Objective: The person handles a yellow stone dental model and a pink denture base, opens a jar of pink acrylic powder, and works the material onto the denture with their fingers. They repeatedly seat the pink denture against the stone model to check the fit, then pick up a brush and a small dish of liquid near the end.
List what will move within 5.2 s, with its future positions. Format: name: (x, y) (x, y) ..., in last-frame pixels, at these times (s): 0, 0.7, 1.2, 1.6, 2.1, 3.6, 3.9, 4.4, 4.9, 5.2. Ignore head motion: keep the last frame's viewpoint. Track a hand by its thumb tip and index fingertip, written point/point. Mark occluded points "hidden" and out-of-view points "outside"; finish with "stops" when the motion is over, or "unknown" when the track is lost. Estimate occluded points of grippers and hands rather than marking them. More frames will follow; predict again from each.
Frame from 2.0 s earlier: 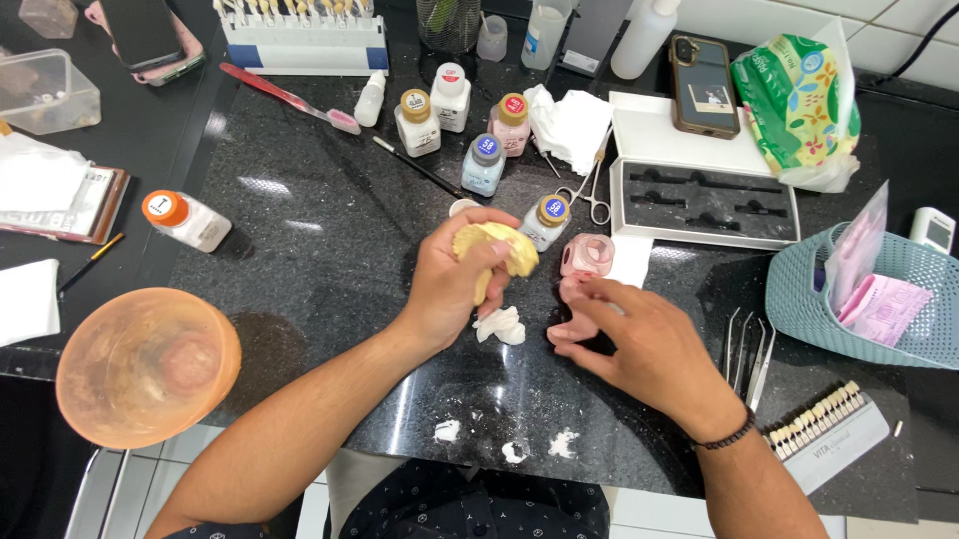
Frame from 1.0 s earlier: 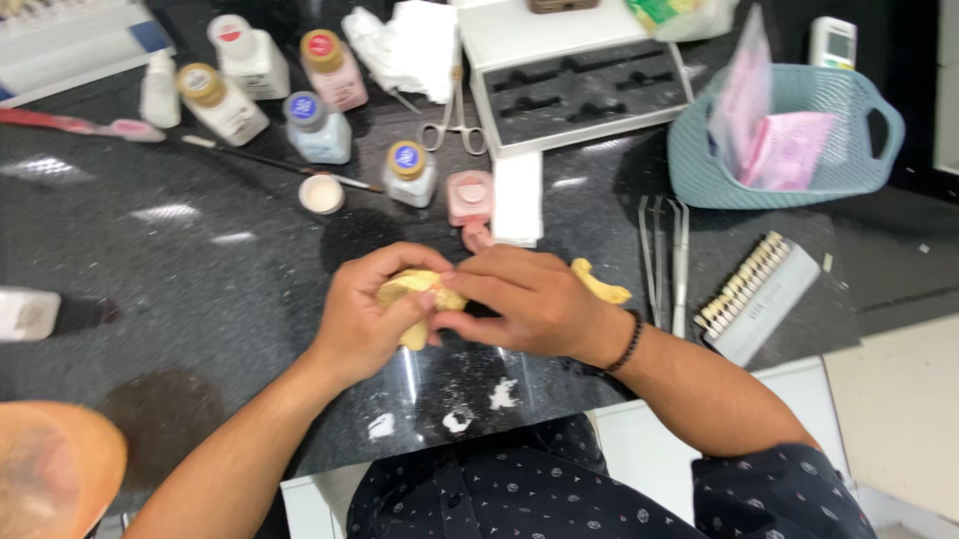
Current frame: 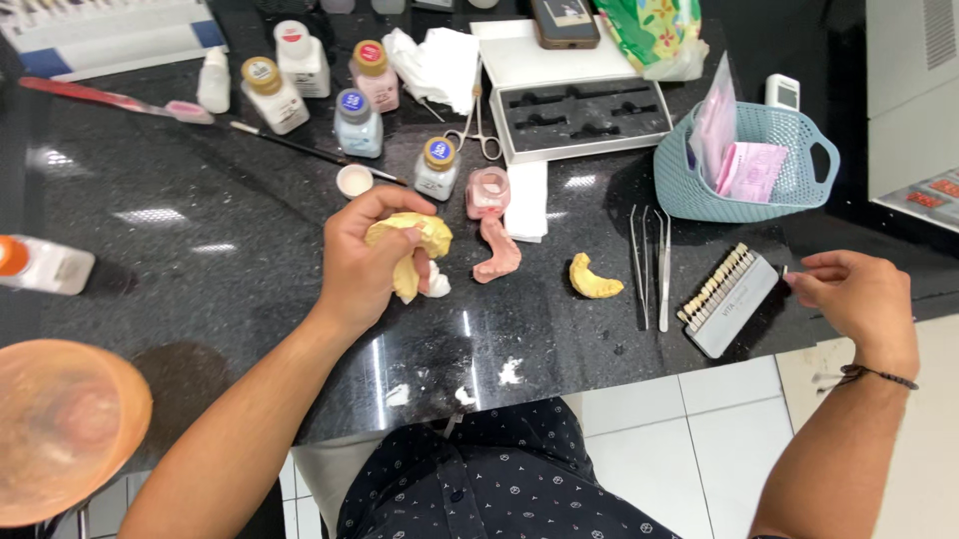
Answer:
yellow stone dental arch model: (409, 244) (423, 219) (431, 220) (442, 228) (459, 245) (389, 231) (376, 225) (418, 221) stops
small thin white stick: (785, 273) (829, 210) (640, 209) (471, 208) (482, 218) (502, 181) (492, 184) (472, 199) (469, 235) (479, 233)
tiny white dental crown: hidden hidden hidden (446, 196) (459, 226) hidden hidden hidden hidden hidden
left hand: (418, 231)/(426, 215) (425, 205)/(433, 193) (421, 203)/(440, 182) (453, 258)/(447, 177) (477, 276)/(446, 181) (404, 269)/(387, 182) (395, 261)/(368, 181) (442, 245)/(387, 191) (463, 252)/(465, 229) (452, 226)/(468, 234)
right hand: (795, 281)/(809, 269) (811, 222)/(816, 219) (502, 198)/(498, 180) (499, 219)/(494, 203) (501, 214)/(495, 207) (516, 184)/(514, 178) (507, 185)/(508, 178) (488, 203)/(485, 196) (493, 238)/(500, 220) (501, 236)/(514, 222)

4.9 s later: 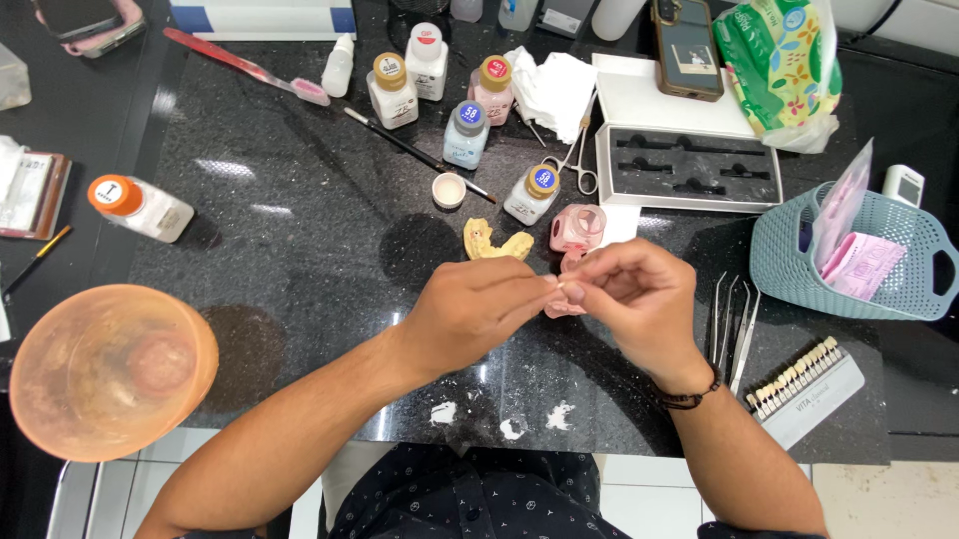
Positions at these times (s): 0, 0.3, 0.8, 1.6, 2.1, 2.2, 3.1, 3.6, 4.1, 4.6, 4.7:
yellow stone dental arch model: (496, 244) (496, 244) (496, 244) (496, 244) (496, 244) (496, 244) (492, 244) (496, 245) (512, 237) (539, 270) (539, 272)
small thin white stick: (557, 283) (568, 282) (602, 322) (626, 476) (674, 339) (658, 307) (578, 250) (562, 258) (562, 254) (568, 267) (568, 274)
left hand: (549, 300)/(559, 279) (545, 272)/(556, 280) (582, 335)/(595, 313) (599, 493)/(621, 477) (520, 295)/(486, 241) (550, 327)/(535, 265) (511, 270)/(476, 208) (496, 279)/(473, 221) (515, 268)/(496, 197) (579, 305)/(540, 228) (576, 306)/(533, 231)
right hand: (575, 287)/(588, 271) (588, 289)/(607, 279) (606, 324)/(631, 313) (620, 466)/(627, 451) (687, 339)/(684, 328) (670, 310)/(664, 301) (589, 255)/(592, 250) (566, 265)/(567, 253) (573, 259)/(571, 247) (580, 272)/(580, 260) (580, 278)/(580, 266)

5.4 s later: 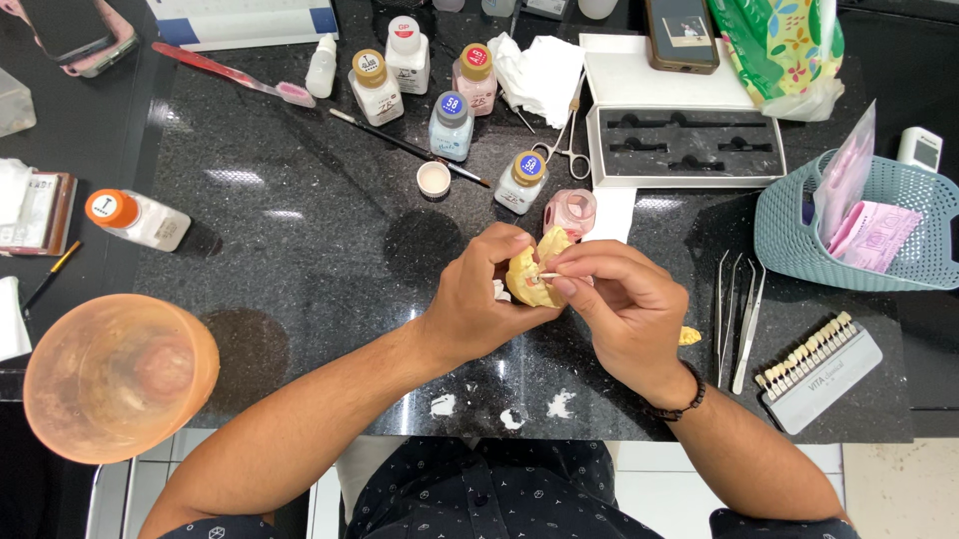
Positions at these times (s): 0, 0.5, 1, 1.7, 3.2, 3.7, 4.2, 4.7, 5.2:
yellow stone dental arch model: (535, 271) (533, 270) (532, 270) (533, 266) (534, 263) (545, 277) (533, 288) (525, 270) (542, 250)
small thin white stick: (548, 277) (543, 281) (546, 275) (570, 266) (541, 280) (538, 321) (529, 323) (525, 284) (541, 240)
left hand: (564, 301)/(517, 238) (567, 300)/(517, 239) (564, 300)/(517, 239) (567, 297)/(514, 233) (562, 296)/(518, 240) (543, 306)/(518, 279) (552, 324)/(504, 273) (555, 300)/(498, 244) (563, 282)/(523, 223)
right hand: (566, 281)/(564, 270) (559, 284)/(557, 275) (565, 281)/(565, 272) (581, 269)/(578, 253) (549, 291)/(553, 279) (540, 342)/(557, 315) (528, 337)/(549, 325) (526, 306)/(546, 283) (566, 262)/(593, 217)

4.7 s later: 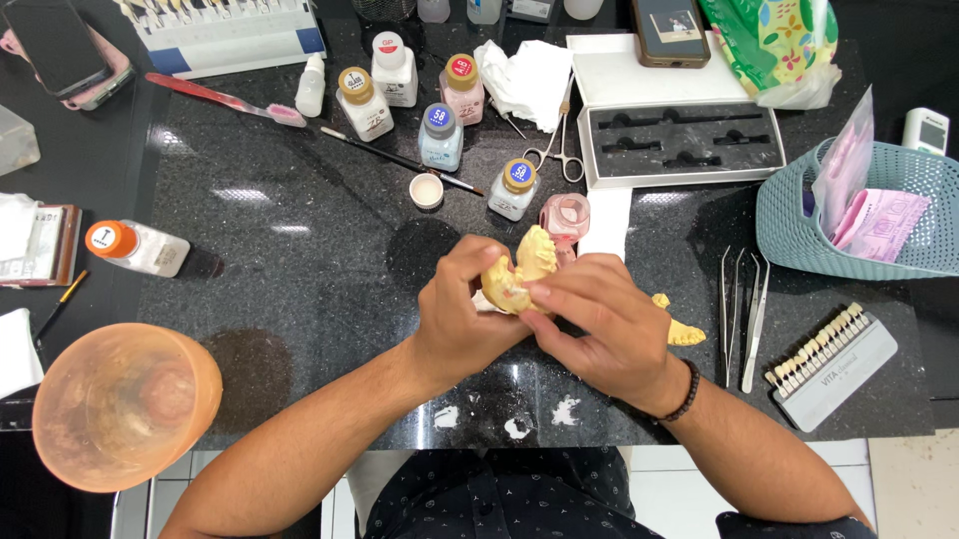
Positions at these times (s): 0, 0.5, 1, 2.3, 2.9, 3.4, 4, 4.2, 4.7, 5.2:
yellow stone dental arch model: (518, 275) (536, 254) (549, 268) (536, 250) (535, 255) (534, 253) (540, 248) (529, 242) (540, 259) (538, 250)
small thin white stick: (518, 290) (534, 244) (546, 265) (537, 252) (534, 262) (545, 257) (588, 220) (602, 221) (638, 222) (676, 223)
tiny white dental crown: hidden hidden (547, 272) (536, 260) hidden hidden hidden hidden (539, 256) (532, 257)
left hand: (553, 303)/(490, 251) (559, 285)/(516, 228) (558, 294)/(546, 248) (535, 279)/(525, 238) (524, 287)/(529, 258) (529, 281)/(535, 249) (519, 277)/(524, 253) (516, 272)/(517, 250) (534, 291)/(533, 244) (533, 270)/(531, 253)
right hand: (522, 311)/(539, 288) (561, 265)/(585, 218) (563, 280)/(581, 234) (537, 287)/(555, 237) (530, 297)/(548, 238) (554, 257)/(552, 238) (604, 217)/(600, 208) (644, 214)/(650, 204) (550, 286)/(550, 245) (549, 278)/(549, 244)

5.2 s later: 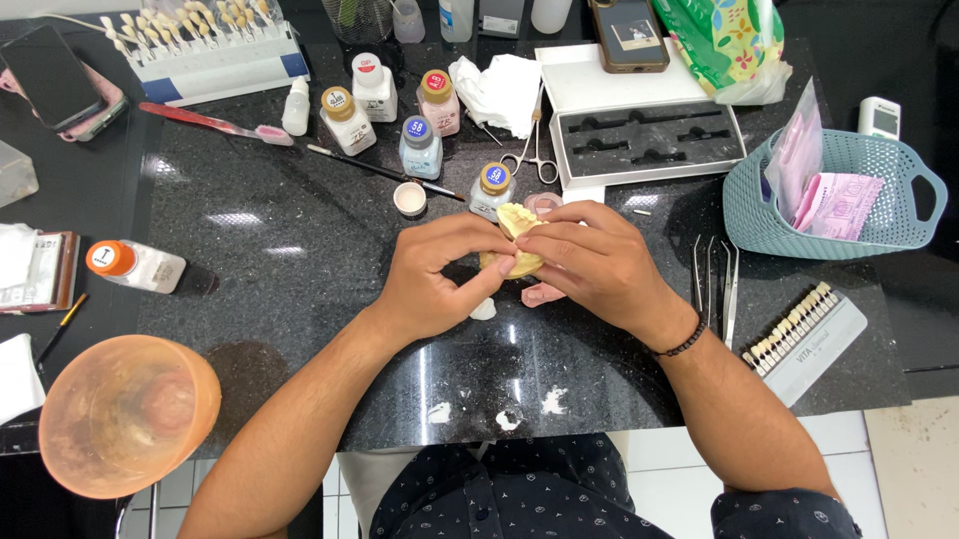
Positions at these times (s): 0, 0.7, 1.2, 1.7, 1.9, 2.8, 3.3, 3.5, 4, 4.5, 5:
yellow stone dental arch model: (515, 246) (513, 249) (508, 252) (510, 248) (510, 246) (508, 250) (507, 250) (507, 252) (518, 233) (531, 232) (531, 236)
tiny white dental crown: (511, 253) (504, 256) (502, 257) hidden hidden hidden hidden hidden hidden (525, 235) (528, 242)
left hand: (511, 265)/(508, 248) (499, 255)/(492, 241) (493, 254)/(488, 228) (495, 256)/(490, 242) (497, 265)/(497, 248) (498, 280)/(501, 250) (496, 277)/(500, 245) (497, 279)/(500, 249) (503, 269)/(499, 221) (511, 258)/(514, 204) (516, 265)/(522, 208)
right hand: (529, 273)/(525, 239) (525, 282)/(519, 245) (523, 285)/(515, 248) (525, 276)/(516, 245) (525, 272)/(516, 243) (525, 279)/(518, 239) (524, 282)/(521, 235) (525, 277)/(520, 236) (532, 256)/(536, 225) (520, 256)/(546, 227) (525, 262)/(539, 236)

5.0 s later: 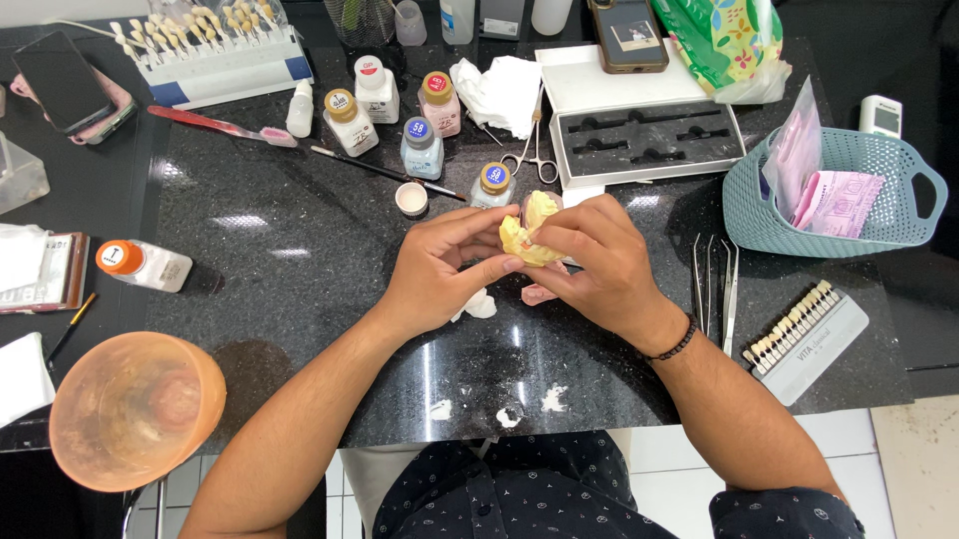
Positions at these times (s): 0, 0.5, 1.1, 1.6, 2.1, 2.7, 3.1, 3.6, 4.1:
tiny white dental crown: (527, 241) (531, 248) (609, 225) (606, 230) (597, 204) (627, 212) (631, 208) (557, 219) (552, 230)
right hand: (524, 261)/(538, 235) (533, 250)/(541, 238) (625, 218)/(604, 226) (621, 232)/(603, 227) (611, 211)/(601, 207) (642, 219)/(629, 204) (652, 204)/(633, 200) (567, 228)/(570, 213) (561, 237)/(563, 225)

